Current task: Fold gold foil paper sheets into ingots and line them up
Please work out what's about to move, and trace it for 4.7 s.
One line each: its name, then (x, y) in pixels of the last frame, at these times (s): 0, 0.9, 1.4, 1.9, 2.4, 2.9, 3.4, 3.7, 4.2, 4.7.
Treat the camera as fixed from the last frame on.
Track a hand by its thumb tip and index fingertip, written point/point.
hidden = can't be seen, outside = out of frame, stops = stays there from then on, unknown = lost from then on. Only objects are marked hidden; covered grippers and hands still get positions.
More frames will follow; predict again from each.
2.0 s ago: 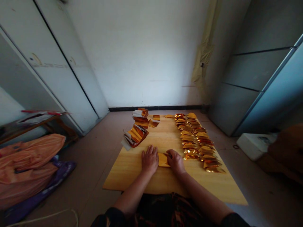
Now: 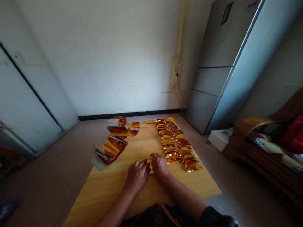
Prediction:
gold foil paper sheet: (151, 166) (146, 161) (149, 162) (149, 164) (149, 163) (148, 159) stops
left hand: (147, 169)/(151, 164) (145, 168)/(148, 163) (146, 168)/(148, 162) (139, 170)/(148, 162) (145, 171)/(147, 164) (144, 161)/(144, 162) (141, 159)/(143, 156) (141, 158)/(142, 157) (141, 159)/(143, 158) (143, 161)/(143, 159)
right hand: (154, 160)/(150, 157) (147, 165)/(147, 166) (151, 173)/(152, 176) (153, 172)/(154, 174) (152, 170)/(153, 171) (154, 160)/(152, 162) (153, 158)/(153, 154) (153, 157)/(153, 156) (152, 158)/(151, 159) (149, 160)/(151, 159)

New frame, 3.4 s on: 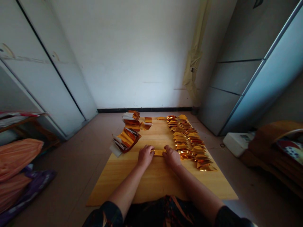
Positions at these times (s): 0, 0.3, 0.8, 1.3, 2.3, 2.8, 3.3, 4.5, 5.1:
left hand: (153, 152)/(155, 149) (153, 151)/(154, 150) (153, 151)/(155, 151) (155, 154)/(155, 152) (149, 155)/(155, 152) (151, 154)/(154, 149) (151, 156)/(153, 156) (152, 158)/(153, 159) (151, 153)/(149, 155)
right hand: (165, 152)/(165, 149) (165, 152)/(164, 151) (164, 153)/(163, 153) (160, 154)/(163, 153) (165, 152)/(162, 150) (164, 152)/(163, 151) (167, 155)/(163, 154) (163, 157)/(162, 158) (163, 152)/(164, 153)

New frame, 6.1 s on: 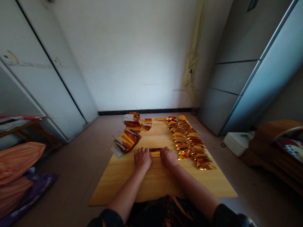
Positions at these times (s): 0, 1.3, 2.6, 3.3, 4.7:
left hand: (149, 152)/(148, 153) (150, 160)/(153, 160) (153, 158)/(153, 160) (152, 157)/(151, 146) (147, 157)/(152, 158)
right hand: (163, 152)/(162, 153) (156, 156)/(161, 151) (165, 153)/(164, 151) (162, 155)/(161, 152) (165, 159)/(161, 159)

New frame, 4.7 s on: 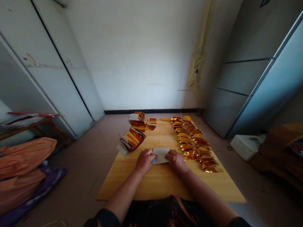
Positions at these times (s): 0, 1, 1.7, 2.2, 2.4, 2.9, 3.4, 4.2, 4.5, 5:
left hand: (152, 156)/(157, 157) (160, 160)/(163, 158) (162, 161)/(166, 158) (160, 161)/(163, 161) (158, 161)/(161, 162) (156, 160)/(161, 156) (158, 160)/(159, 161) stops
right hand: (169, 159)/(166, 159) (166, 152)/(163, 144) (164, 154)/(162, 149) (166, 153)/(163, 154) (164, 156)/(163, 157) (164, 157)/(163, 157) (169, 160)/(168, 161) (165, 163)/(164, 162) (166, 162)/(165, 163) (165, 159)/(166, 160)

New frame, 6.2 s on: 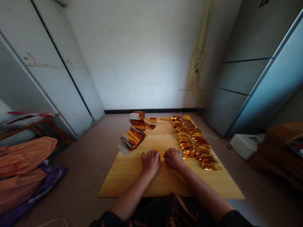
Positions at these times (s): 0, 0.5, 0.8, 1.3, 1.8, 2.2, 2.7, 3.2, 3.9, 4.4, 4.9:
left hand: (158, 159)/(159, 155) (156, 155)/(159, 153) (156, 155)/(159, 156) (156, 162)/(161, 153) (157, 160)/(161, 154) (158, 159)/(159, 161) (156, 161)/(159, 162) (154, 163)/(160, 161) (156, 166)/(160, 159) (156, 165)/(161, 160) (157, 165)/(160, 162)
right hand: (167, 157)/(165, 158) (164, 160)/(162, 158) (163, 159)/(161, 160) (164, 159)/(159, 157) (166, 159)/(160, 157) (165, 159)/(161, 160) (163, 158)/(161, 159) (162, 155)/(163, 156) (161, 153)/(162, 154) (162, 153)/(163, 154) (164, 154)/(162, 153)

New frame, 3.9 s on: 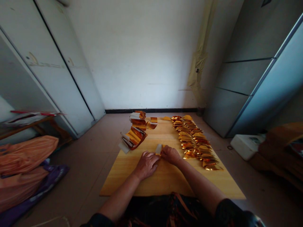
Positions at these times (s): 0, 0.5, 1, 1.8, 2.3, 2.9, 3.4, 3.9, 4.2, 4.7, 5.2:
left hand: (156, 165)/(161, 158) (157, 165)/(161, 160) (157, 165)/(161, 161) (155, 154)/(157, 156) (154, 155)/(155, 157) (156, 155)/(156, 156) (155, 157)/(157, 155) (158, 157)/(156, 155) (157, 156)/(156, 155) stops
right hand: (162, 153)/(163, 154) (163, 153)/(163, 154) (165, 154)/(163, 153) (162, 155)/(162, 157) (161, 158)/(159, 160) (162, 158)/(162, 159) (159, 162)/(160, 159) (163, 158)/(165, 160) (163, 157)/(164, 160) (163, 161)/(164, 163) (165, 159)/(165, 159)

